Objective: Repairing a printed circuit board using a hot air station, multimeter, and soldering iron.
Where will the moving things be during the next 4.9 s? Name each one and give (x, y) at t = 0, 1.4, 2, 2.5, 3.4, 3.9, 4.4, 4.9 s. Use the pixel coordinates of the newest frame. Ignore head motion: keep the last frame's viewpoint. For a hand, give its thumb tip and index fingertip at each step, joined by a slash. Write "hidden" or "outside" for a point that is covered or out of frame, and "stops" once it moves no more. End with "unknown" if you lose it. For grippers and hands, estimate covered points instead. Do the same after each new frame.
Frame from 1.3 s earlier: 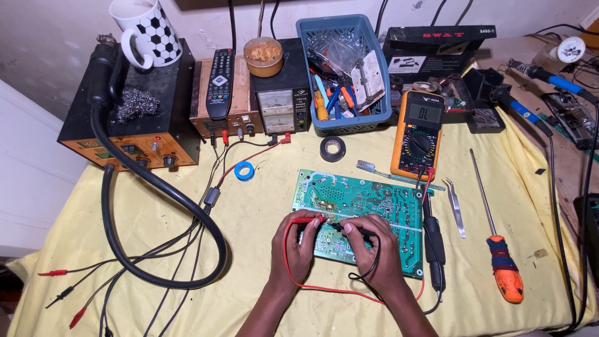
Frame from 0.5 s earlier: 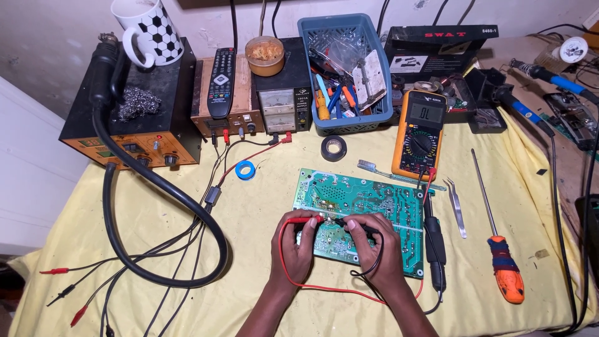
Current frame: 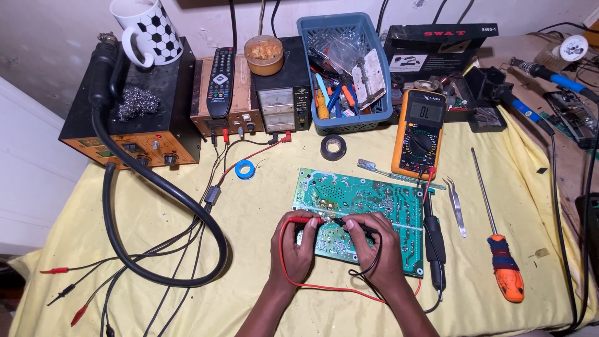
black multimeter probe: (356, 225) (355, 225) (349, 223) stops
left hand: (313, 220)/(317, 218) (315, 222)/(319, 218) (300, 218)/(304, 213) (301, 218)/(305, 213) (303, 217)/(307, 215) stops
right hand: (350, 222)/(343, 221) (350, 222)/(342, 222) (343, 226)/(339, 216) stops

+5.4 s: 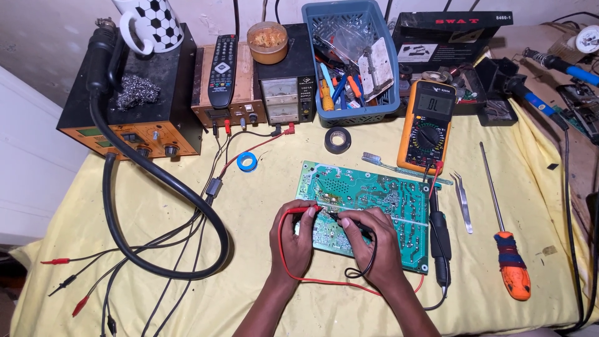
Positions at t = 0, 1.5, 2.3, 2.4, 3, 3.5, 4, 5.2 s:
red multimeter probe: (301, 210) (311, 212) (314, 212) (314, 212) (314, 213) (313, 212) (313, 212) (317, 215)
left hand: (310, 210)/(314, 205) (318, 212)/(322, 204) (322, 214)/(325, 203) (322, 214)/(325, 205) (322, 214)/(326, 205) (321, 214)/(325, 205) (321, 212)/(324, 205) (326, 215)/(328, 209)
right hand: (344, 221)/(339, 217) (355, 214)/(348, 204) stops

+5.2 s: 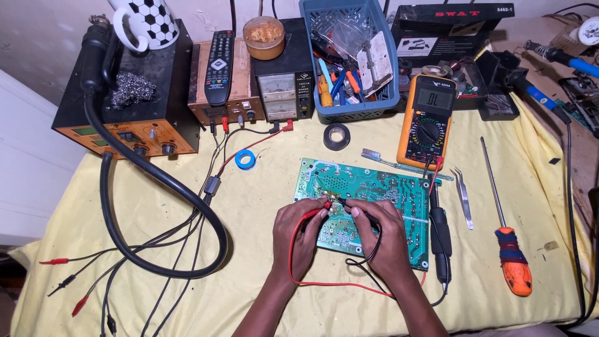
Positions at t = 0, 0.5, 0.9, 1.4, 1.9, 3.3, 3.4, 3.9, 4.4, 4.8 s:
red multimeter probe: (315, 212) (302, 204) (303, 203) (304, 204) (305, 203) (371, 258) (381, 263) (481, 284) (480, 263) (469, 278)
black multimeter probe: (357, 210) (351, 207) (348, 206) (348, 206) (348, 206) (383, 210) (385, 214) (508, 240) (485, 232) (470, 233)
left hand: (324, 212)/(326, 206) (311, 204)/(313, 197) (310, 204)/(314, 196) (312, 205)/(316, 198) (313, 205)/(316, 196) (363, 270)/(378, 256) (374, 278)/(391, 263) (287, 232)/(275, 220) (308, 239)/(291, 212) (305, 238)/(288, 211)
right hand: (354, 211)/(347, 202) (348, 211)/(342, 197) (345, 213)/(340, 197) (345, 213)/(340, 197) (345, 212)/(339, 197) (392, 235)/(370, 204) (369, 244)/(368, 211) (487, 248)/(498, 226) (470, 250)/(476, 224) (467, 250)/(472, 227)

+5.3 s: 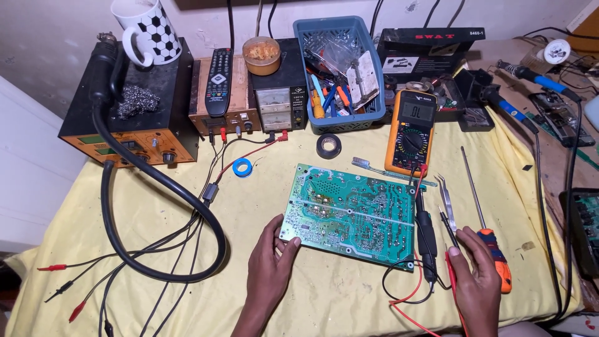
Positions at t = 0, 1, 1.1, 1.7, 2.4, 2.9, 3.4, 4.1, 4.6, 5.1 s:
red multimeter probe: (452, 275) (442, 267) stops
blue-handled soldering iron: (535, 78) (535, 78) (536, 76) (541, 72) (556, 182) (436, 248) (413, 250) (392, 250) (377, 258) (376, 260)
small blue spool of solder wire: (242, 168) (242, 168) (242, 168) (242, 168) (242, 168) (242, 168) (246, 169) (280, 217) (293, 227) (296, 227)
left hand: (296, 238)/(283, 216) (291, 237)/(281, 218) (291, 236)/(281, 217) (291, 237)/(285, 219) (285, 234)/(281, 220) (272, 216)/(266, 200) (256, 171)/(247, 155) (297, 209)/(298, 214) (309, 217)/(305, 223) (310, 218)/(306, 222)
right hand: (454, 250)/(456, 232) (549, 96)/(551, 90) (549, 87)/(549, 81) (562, 69)/(554, 65) (581, 206)/(567, 203) (435, 247)/(429, 234) (412, 252)/(406, 236) (384, 252)/(382, 234) (371, 260)/(367, 246) (370, 261)/(365, 250)

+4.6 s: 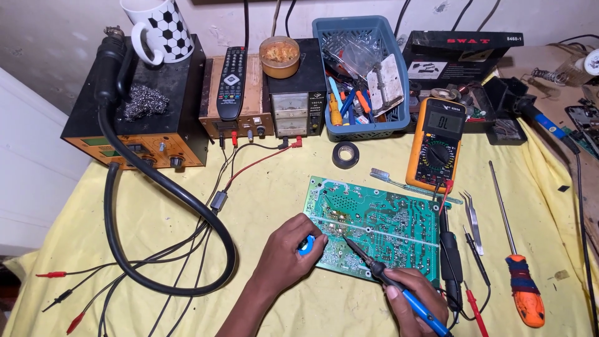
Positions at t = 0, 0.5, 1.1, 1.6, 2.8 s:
blue-handled soldering iron: (402, 289) (400, 291) (395, 296) (397, 294) (388, 299)
small blue spool of solder wire: (306, 245) (310, 246) (336, 301) (337, 295) (314, 253)
left hand: (324, 236)/(319, 242) (326, 236)/(321, 240) (363, 287)/(355, 291) (364, 288)/(357, 285) (328, 242)/(320, 250)
right hand: (392, 286)/(387, 270) (391, 288)/(384, 274) (366, 291)/(378, 287) (370, 288)/(381, 283) (378, 296)/(371, 280)

